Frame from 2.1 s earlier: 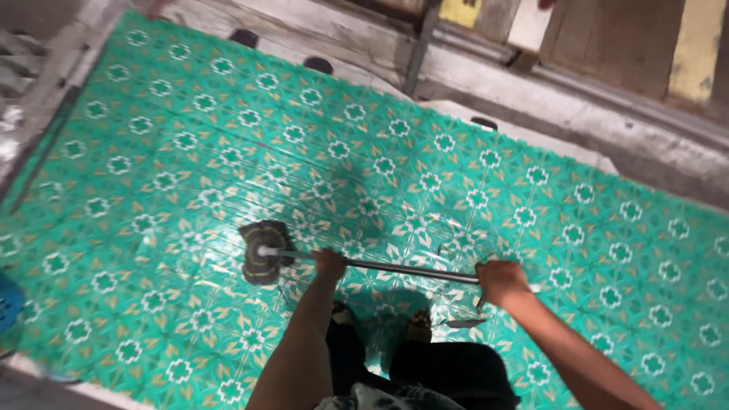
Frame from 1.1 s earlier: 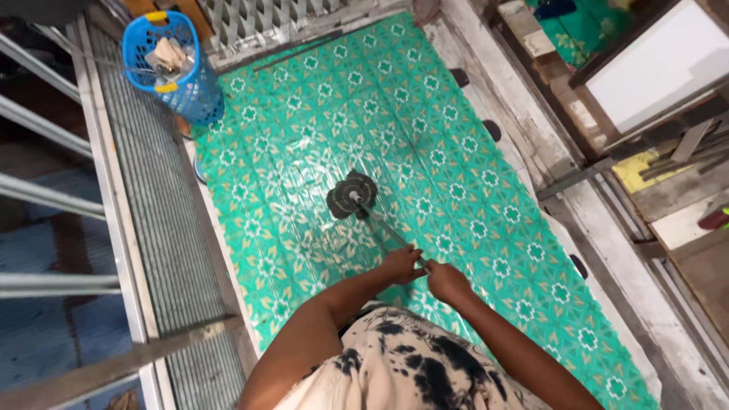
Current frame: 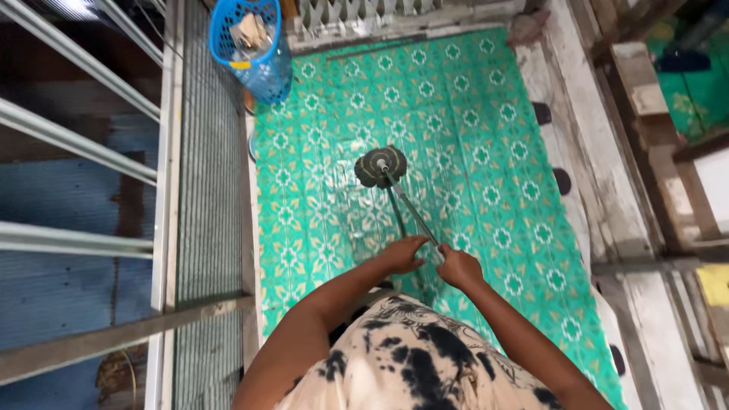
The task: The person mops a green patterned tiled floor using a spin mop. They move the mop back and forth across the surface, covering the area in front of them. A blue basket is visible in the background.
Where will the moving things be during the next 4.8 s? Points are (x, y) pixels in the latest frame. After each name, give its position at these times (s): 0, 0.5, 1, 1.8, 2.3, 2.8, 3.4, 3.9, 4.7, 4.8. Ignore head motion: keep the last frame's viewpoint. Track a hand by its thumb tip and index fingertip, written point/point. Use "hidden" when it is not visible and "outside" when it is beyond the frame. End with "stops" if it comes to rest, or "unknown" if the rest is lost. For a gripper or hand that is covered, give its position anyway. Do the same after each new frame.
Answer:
spin mop with metal handle: (406, 202) (390, 136) (386, 72) (395, 174) (408, 251) (412, 283) (394, 169) (403, 166) (434, 253) (432, 225)
left hand: (424, 263)/(429, 238) (383, 198)/(381, 191) (374, 144)/(371, 140) (386, 220)/(385, 211) (419, 309)/(423, 297) (430, 329)/(435, 319) (384, 222)/(385, 214) (397, 219)/(398, 214) (461, 313)/(464, 304) (455, 285)/(460, 278)
right hand: (441, 267)/(441, 249) (421, 187)/(421, 175) (416, 115)/(413, 104) (441, 242)/(432, 219) (458, 340)/(455, 311) (463, 380)/(463, 348) (426, 215)/(424, 204) (444, 223)/(448, 219) (479, 342)/(486, 332) (474, 319)/(481, 310)

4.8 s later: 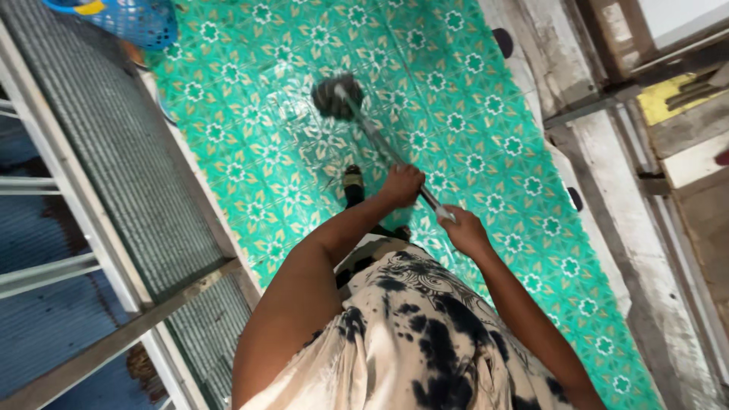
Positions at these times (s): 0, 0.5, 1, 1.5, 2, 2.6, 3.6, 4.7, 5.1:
spin mop with metal handle: (377, 139) (384, 127) (405, 159) (349, 40) outside (415, 127) (394, 30) (422, 83) (447, 143)
left hand: (417, 192)/(420, 183) (422, 182)/(423, 167) (439, 221)/(441, 198) (381, 120)/(381, 89) (345, 97)/(341, 82) (454, 184)/(467, 169) (427, 81)/(427, 65) (470, 133)/(461, 122) (490, 206)/(487, 183)
right hand: (439, 220)/(445, 208) (428, 202)/(437, 184) (452, 247)/(454, 224) (409, 108)/(401, 90) (388, 52)/(380, 40) (485, 208)/(482, 182) (439, 82)/(438, 62) (483, 125)/(479, 117) (506, 212)/(501, 204)

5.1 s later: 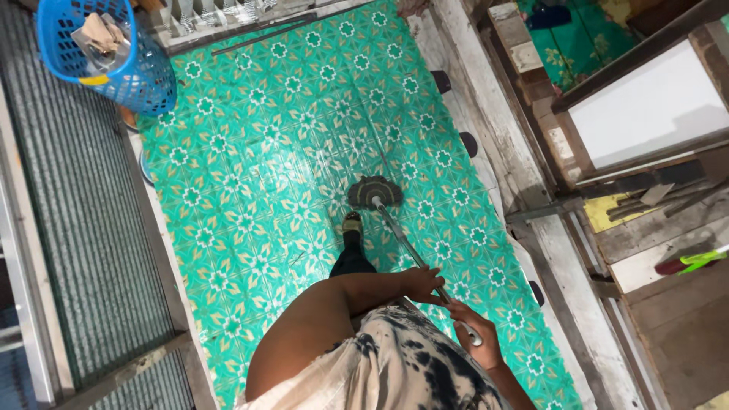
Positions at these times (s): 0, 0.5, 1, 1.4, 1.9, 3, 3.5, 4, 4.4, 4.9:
spin mop with metal handle: (406, 245) (385, 164) (370, 103) (405, 150) (433, 199) (377, 80) (456, 173) (453, 145) (404, 70) (372, 31)
left hand: (444, 309)/(444, 283) (426, 211)/(423, 188) (404, 146)/(399, 129) (447, 192)/(438, 177) (478, 241)/(465, 225) (411, 126)/(403, 108) (496, 229)/(480, 211) (482, 182)/(482, 166) (428, 107)/(423, 92) (397, 69)/(391, 51)
right hand: (456, 323)/(451, 314) (430, 223)/(425, 214) (412, 147)/(407, 140) (462, 196)/(455, 187) (501, 256)/(494, 251) (422, 117)/(417, 113) (521, 236)/(516, 230) (517, 179)/(513, 178) (451, 86)/(448, 87) (411, 56)/(405, 53)

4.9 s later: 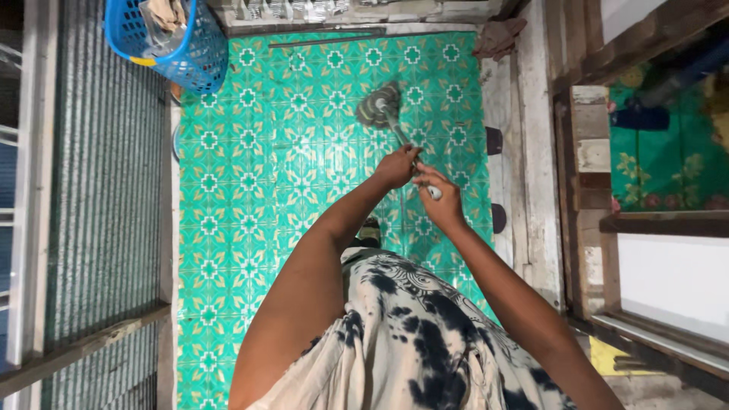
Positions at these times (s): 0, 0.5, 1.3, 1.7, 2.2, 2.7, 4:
spin mop with metal handle: (399, 134) (415, 241) (413, 130) (401, 77) (387, 174) (381, 240) (330, 174)
left hand: (418, 171)/(419, 149) (433, 285)/(437, 265) (418, 196)/(423, 169) (377, 177)/(376, 151) (380, 227)/(386, 205) (404, 290)/(419, 265) (363, 220)/(371, 196)
right hand: (423, 187)/(418, 182) (442, 325)/(441, 318) (436, 191)/(433, 183) (425, 128)/(420, 121) (422, 244)/(417, 236) (426, 325)/(418, 316) (362, 243)/(359, 235)

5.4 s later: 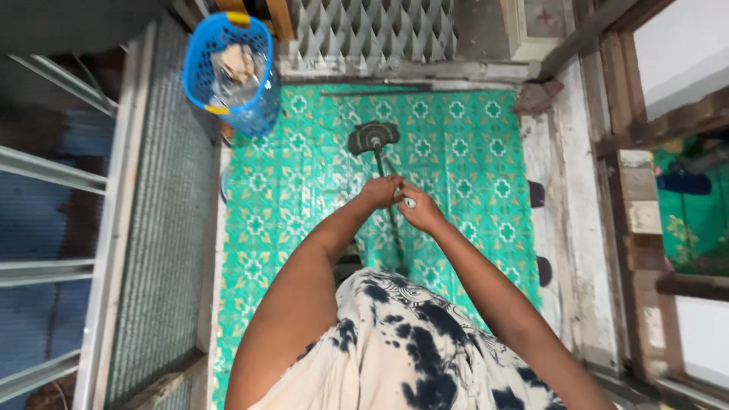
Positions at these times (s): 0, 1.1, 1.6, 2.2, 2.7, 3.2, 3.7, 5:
spin mop with metal handle: (386, 163) (431, 277) (411, 228) (427, 267) (418, 258) (395, 154) (396, 210) outside
left hand: (405, 198)/(404, 179) (463, 332)/(471, 322) (446, 249)/(452, 238) (455, 303)/(458, 294) (443, 309)/(445, 304) (383, 228)/(381, 203) (388, 276)/(385, 259) outside
right hand: (399, 204)/(396, 196) (499, 367)/(500, 352) (462, 235)/(471, 231) (482, 336)/(486, 324) (467, 363)/(466, 337) (436, 219)/(428, 204) (438, 272)/(432, 258) outside

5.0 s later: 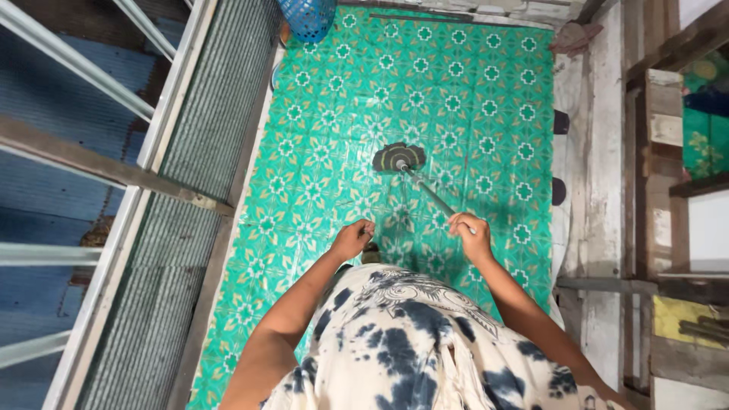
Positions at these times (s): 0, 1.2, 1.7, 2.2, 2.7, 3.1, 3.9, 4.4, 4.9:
spin mop with metal handle: (426, 189) (424, 243) (395, 142) (390, 111) (399, 34) (401, 10) (368, 119) (376, 205) (388, 243)
left hand: (368, 235)/(371, 227) (439, 305)/(445, 282) (413, 205)/(415, 180) (409, 161)/(409, 145) (406, 88)/(412, 74) (415, 66)/(416, 55) (385, 166)/(390, 154) (394, 266)/(401, 247) (400, 308)/(407, 286)
right hand: (459, 226)/(454, 232) (447, 331)/(449, 335) (410, 207)/(411, 208) (400, 159)/(400, 159) (408, 73)/(404, 73) (415, 48)/(412, 52) (382, 160)/(383, 166) (392, 276)/(395, 281) (398, 331)/(399, 332)

